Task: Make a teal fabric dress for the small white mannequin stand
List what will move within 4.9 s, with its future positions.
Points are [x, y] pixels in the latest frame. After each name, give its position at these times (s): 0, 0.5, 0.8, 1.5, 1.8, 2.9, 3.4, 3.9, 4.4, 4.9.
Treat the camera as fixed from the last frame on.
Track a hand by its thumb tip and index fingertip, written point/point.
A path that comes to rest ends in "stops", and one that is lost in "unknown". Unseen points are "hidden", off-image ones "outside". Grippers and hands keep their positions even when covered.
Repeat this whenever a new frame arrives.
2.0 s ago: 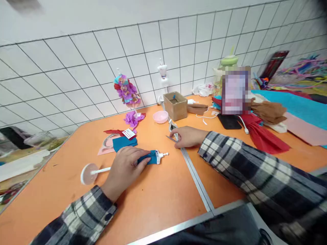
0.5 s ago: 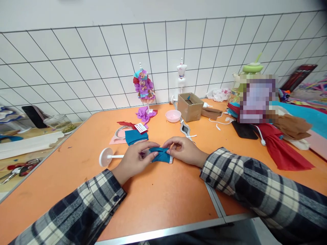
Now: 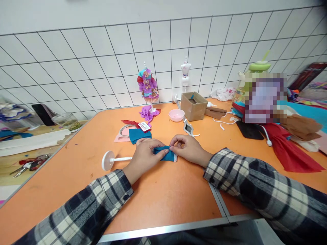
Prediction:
small white mannequin stand: [155, 156] [155, 156] [155, 159] [154, 158] [154, 155] [154, 153] [151, 153] [151, 154] [149, 154] [146, 151]
teal fabric bodice piece: [166, 154] [166, 155] [165, 155] [165, 156] [165, 155] [164, 153] [163, 153] [163, 153] [162, 154] [160, 150]
short white tape strip: [196, 135] [196, 135] [196, 135] [196, 135] [196, 135] [196, 134] [194, 135] [194, 134] [188, 129] [170, 154]
left hand: [168, 150]/[166, 150] [164, 149]/[164, 150] [158, 148]/[161, 150] [161, 160]/[165, 152] [160, 157]/[164, 154] [159, 156]/[160, 152] [154, 151]/[155, 153] [152, 148]/[153, 152] [153, 149]/[154, 154] [167, 156]/[172, 165]
right hand: [171, 149]/[172, 148] [172, 149]/[169, 149] [173, 149]/[170, 149] [175, 154]/[170, 153] [177, 154]/[172, 153] [203, 132]/[201, 133] [196, 136]/[197, 136] [196, 130]/[200, 132] [192, 130]/[192, 132] [186, 150]/[178, 152]

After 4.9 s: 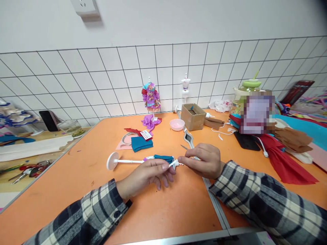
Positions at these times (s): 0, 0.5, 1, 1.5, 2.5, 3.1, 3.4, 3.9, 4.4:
left hand: [169, 165]/[174, 174] [171, 165]/[171, 171] [170, 167]/[174, 173] [171, 169]/[172, 179] [171, 170]/[170, 166] [170, 166]/[170, 169] [171, 170]/[169, 177] [172, 168]/[174, 178] [171, 169]/[171, 181]
right hand: [187, 159]/[179, 162] [179, 162]/[176, 160] [174, 165]/[171, 165] [177, 165]/[174, 166] [174, 167]/[173, 168] [172, 164]/[174, 166] [174, 161]/[174, 163] [175, 166]/[171, 167] [174, 167]/[170, 168]

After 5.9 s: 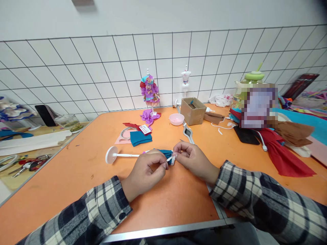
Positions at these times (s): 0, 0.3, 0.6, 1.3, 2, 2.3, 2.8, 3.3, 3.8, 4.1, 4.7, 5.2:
teal fabric bodice piece: [165, 154] [165, 154] [165, 154] [165, 154] [165, 154] [165, 154] [165, 154] [165, 154] [165, 154] [165, 154] [165, 154] [157, 154]
short white tape strip: [170, 158] [170, 157] [167, 161] [165, 157] [158, 156] [156, 153] [185, 151] [181, 151] hidden hidden hidden hidden
left hand: [165, 165]/[167, 172] [166, 164]/[167, 171] [175, 167]/[163, 160] [163, 151]/[163, 156] [159, 147]/[155, 156] [155, 145]/[154, 154] [185, 152]/[188, 152] [181, 153]/[178, 141] [197, 195]/[201, 174] [202, 199]/[207, 180] [204, 204]/[207, 181] [147, 156]/[152, 148]
right hand: [172, 155]/[175, 155] [174, 150]/[177, 152] [171, 160]/[173, 160] [171, 164]/[173, 164] [178, 150]/[179, 152] [183, 141]/[184, 144] [192, 146]/[193, 120] [184, 144]/[200, 118] [199, 99]/[208, 77] [201, 104]/[206, 83] [198, 105]/[203, 84] [184, 115]/[182, 114]

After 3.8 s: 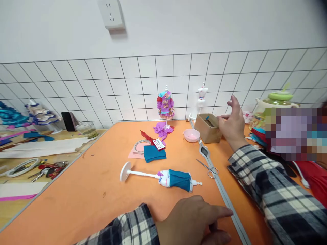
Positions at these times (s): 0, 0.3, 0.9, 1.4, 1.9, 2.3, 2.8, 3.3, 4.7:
left hand: [230, 243]/[232, 212] outside/[240, 222] outside/[241, 224] [168, 180]/[174, 172] [172, 175]/[173, 168] [172, 174]/[177, 168] [174, 175]/[180, 168] [174, 173]/[178, 173] [171, 177]/[177, 176]
right hand: [221, 118]/[234, 97] [222, 122]/[228, 102] [219, 123]/[225, 102] [211, 138]/[209, 137] [200, 165]/[197, 158] [198, 166]/[195, 161] [189, 181]/[186, 184] [183, 180]/[185, 178] [184, 180]/[180, 177]

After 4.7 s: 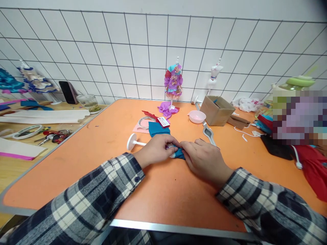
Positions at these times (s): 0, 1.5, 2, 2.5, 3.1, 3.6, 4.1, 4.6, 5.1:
left hand: [174, 149]/[180, 148] [177, 147]/[179, 146] [178, 147]/[179, 148] [178, 143]/[177, 145] [178, 143]/[177, 145] [178, 143]/[176, 146] [178, 149]/[178, 150] [183, 159]/[184, 150] [180, 157]/[185, 152]
right hand: [188, 151]/[183, 149] [196, 150]/[190, 142] [193, 149]/[188, 146] [192, 149]/[187, 149] [190, 147]/[186, 145] [189, 147]/[188, 148] [191, 150]/[189, 152] [195, 156]/[188, 155] [198, 157]/[187, 152]

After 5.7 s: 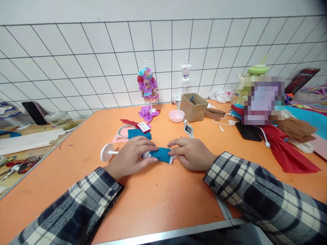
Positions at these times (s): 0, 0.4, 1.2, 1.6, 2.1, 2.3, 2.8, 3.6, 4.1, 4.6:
small white mannequin stand: [148, 154] [146, 154] [151, 119] [155, 125] [156, 122] [156, 122] [156, 123] [164, 116] stops
teal fabric bodice piece: [161, 155] [160, 154] [153, 104] [157, 112] [155, 108] [154, 108] [154, 112] [162, 105] stops
left hand: [157, 160]/[160, 151] [146, 162]/[150, 146] [155, 126]/[147, 116] [156, 133]/[146, 123] [159, 132]/[162, 130] [160, 132]/[162, 130] [161, 127]/[162, 126] [167, 120]/[169, 120] stops
right hand: [180, 154]/[170, 156] [183, 143]/[178, 141] [160, 77]/[165, 75] [158, 96]/[159, 84] [153, 107]/[159, 87] [152, 111]/[159, 86] [170, 98]/[172, 85] [165, 114]/[170, 115] [169, 114]/[174, 118] [180, 97]/[182, 107]

